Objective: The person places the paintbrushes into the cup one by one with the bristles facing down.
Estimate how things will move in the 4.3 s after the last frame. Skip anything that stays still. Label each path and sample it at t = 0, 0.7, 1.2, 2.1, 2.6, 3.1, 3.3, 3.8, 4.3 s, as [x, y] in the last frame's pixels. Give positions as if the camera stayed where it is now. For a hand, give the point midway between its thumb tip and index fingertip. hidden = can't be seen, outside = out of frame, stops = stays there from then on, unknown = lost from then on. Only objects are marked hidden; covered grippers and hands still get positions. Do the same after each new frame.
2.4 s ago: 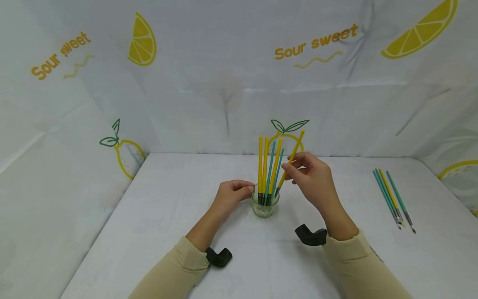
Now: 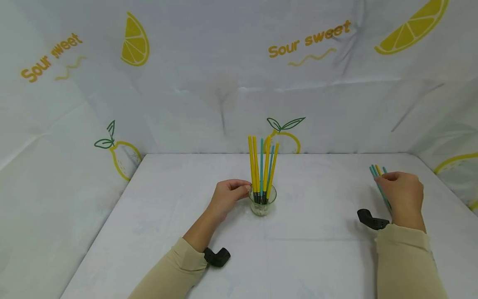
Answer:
teal paintbrush: [377, 174] [370, 184] [362, 185] [307, 156] [287, 161] [274, 175] stops
thin teal paintbrush: [382, 193] [369, 184] [369, 189] [369, 199] stops

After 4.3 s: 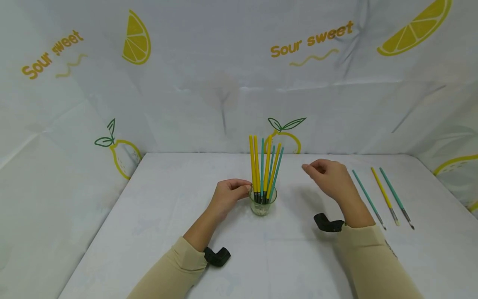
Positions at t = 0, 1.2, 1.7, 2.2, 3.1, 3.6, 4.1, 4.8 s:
thin teal paintbrush: [369, 200] hidden [348, 169] [320, 159] [278, 176] stops
yellow flat paintbrush: [385, 197] [385, 197] [385, 197] [385, 197] [385, 197] [385, 197] [385, 197] [381, 188]

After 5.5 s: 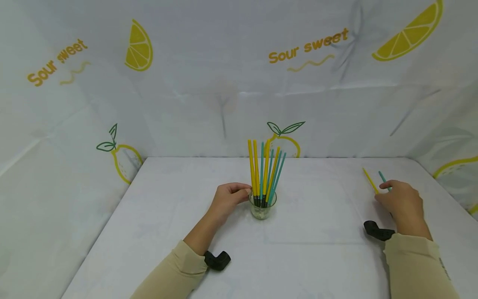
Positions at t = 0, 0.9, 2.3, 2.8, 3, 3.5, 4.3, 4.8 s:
yellow flat paintbrush: [376, 190] [330, 164] [279, 179] stops
thick teal paintbrush: [383, 178] [383, 178] [383, 178] [383, 178] [383, 178] [393, 192] [390, 190] [352, 169]
right hand: [391, 194] [334, 165] [280, 187] [320, 169] [357, 167] [406, 193] [400, 185] [352, 165]

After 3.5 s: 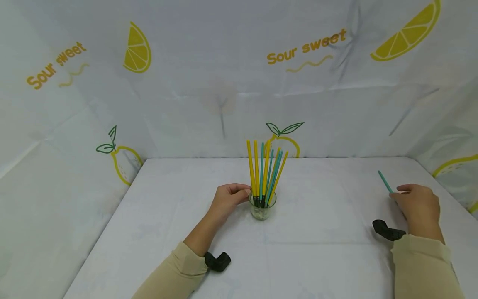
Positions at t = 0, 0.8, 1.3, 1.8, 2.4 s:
thick teal paintbrush: [391, 193] [388, 190] [348, 171] [301, 163] [278, 179]
right hand: [406, 193] [399, 185] [351, 165] [309, 166] [283, 187]

